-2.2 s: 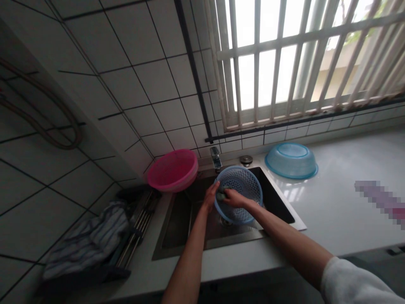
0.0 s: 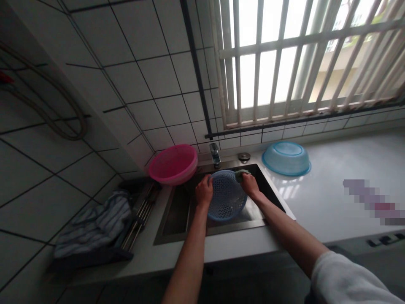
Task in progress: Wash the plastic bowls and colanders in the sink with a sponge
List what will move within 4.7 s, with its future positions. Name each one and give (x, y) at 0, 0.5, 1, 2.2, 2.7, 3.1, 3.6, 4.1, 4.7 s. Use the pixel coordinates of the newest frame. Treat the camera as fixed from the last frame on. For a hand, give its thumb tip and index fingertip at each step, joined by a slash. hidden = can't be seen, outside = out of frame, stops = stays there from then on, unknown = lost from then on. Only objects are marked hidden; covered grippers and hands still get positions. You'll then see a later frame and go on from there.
green sponge cloth: (241, 176) (231, 176) (232, 175) (230, 175) (227, 175) (233, 173) (241, 171) (229, 175) (239, 173)
left hand: (212, 179)/(211, 175) (217, 182)/(219, 178) (217, 181)/(218, 179) (217, 181)/(218, 177) (219, 182)/(222, 178) (215, 181)/(217, 178) (213, 183)/(208, 175) (215, 182)/(216, 179) (210, 182)/(210, 178)
right hand: (243, 179)/(240, 175) (235, 181)/(232, 182) (235, 182)/(230, 182) (235, 181)/(231, 183) (233, 182)/(228, 184) (237, 180)/(233, 180) (244, 177)/(241, 174) (235, 181)/(230, 181) (242, 177)/(237, 175)

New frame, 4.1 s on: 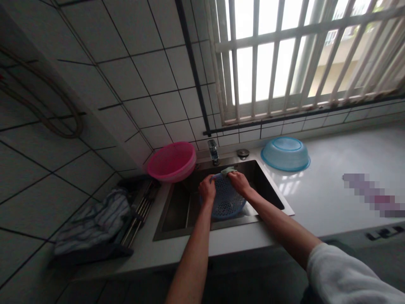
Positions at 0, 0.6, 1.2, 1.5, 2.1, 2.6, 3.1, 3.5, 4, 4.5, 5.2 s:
green sponge cloth: (228, 171) (237, 169) (235, 169) (234, 170) (237, 170) (234, 172) (237, 170) (232, 170) (227, 173) stops
right hand: (234, 177)/(229, 178) (240, 173)/(235, 171) (239, 176)/(233, 174) (238, 176)/(233, 175) (242, 176)/(236, 172) (238, 176)/(233, 175) (240, 175)/(235, 173) (237, 175)/(231, 174) (234, 178)/(227, 178) stops

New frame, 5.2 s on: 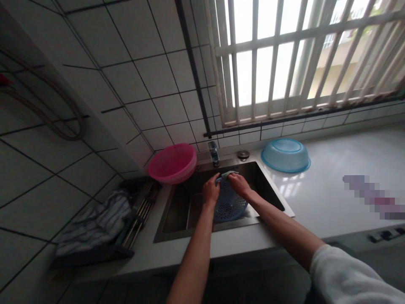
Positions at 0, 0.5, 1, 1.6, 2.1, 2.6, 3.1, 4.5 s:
blue plastic colander: (228, 198) (228, 200) (228, 196) (230, 196) (227, 190) (226, 187) (224, 195) (228, 196)
green sponge cloth: (228, 175) (224, 178) (230, 174) (231, 174) (237, 170) (242, 170) (227, 174) (234, 171)
left hand: (217, 181)/(218, 173) (218, 183)/(221, 178) (217, 181)/(219, 176) (220, 182)/(219, 173) (210, 179)/(211, 176) (208, 181)/(205, 176) (218, 181)/(219, 173) (210, 178)/(209, 177)
right hand: (233, 180)/(226, 179) (231, 182)/(224, 182) (236, 179)/(229, 178) (237, 179)/(230, 178) (240, 176)/(234, 173) (245, 175)/(241, 170) (234, 180)/(227, 179) (238, 178)/(232, 174)

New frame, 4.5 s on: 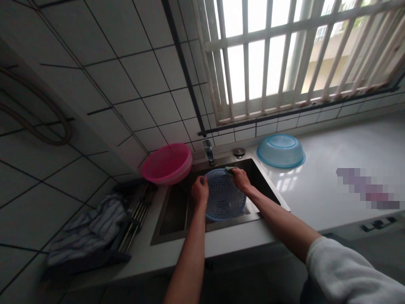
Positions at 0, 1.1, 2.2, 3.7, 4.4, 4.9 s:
blue plastic colander: (225, 194) (223, 189) (219, 193) (217, 189) stops
green sponge cloth: (230, 170) (233, 170) (231, 178) (222, 177) (219, 176) (222, 175)
left hand: (206, 178)/(205, 176) (207, 178)/(206, 174) (211, 186)/(213, 184) (206, 173)/(208, 179) stops
right hand: (234, 176)/(228, 173) (236, 174)/(232, 172) (227, 171)/(229, 175) (228, 174)/(223, 176) (217, 183)/(216, 183) (220, 179)/(219, 178)

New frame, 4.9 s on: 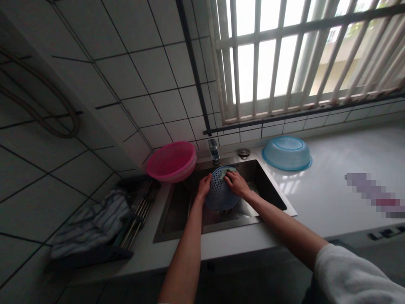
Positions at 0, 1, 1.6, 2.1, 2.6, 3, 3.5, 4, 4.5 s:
green sponge cloth: (227, 175) (219, 179) (221, 173) (223, 173) (219, 177) (220, 178) (225, 173) (221, 176) (224, 173)
right hand: (224, 179)/(223, 178) (217, 191)/(216, 192) (223, 180)/(221, 178) (224, 179)/(222, 178) (220, 186)/(218, 187) (218, 190)/(218, 193) (226, 178)/(224, 175) (220, 186)/(219, 185) (225, 180)/(222, 177)

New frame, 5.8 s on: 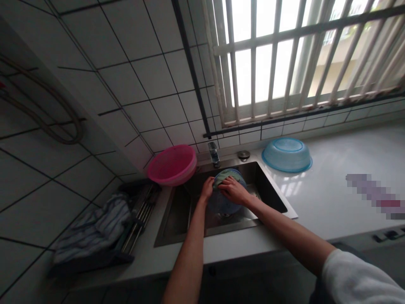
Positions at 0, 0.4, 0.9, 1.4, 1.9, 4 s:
right hand: (220, 191)/(218, 192) (216, 198)/(215, 198) (216, 194)/(214, 192) (228, 177)/(225, 175) (217, 192)/(213, 187) (223, 182)/(220, 175)

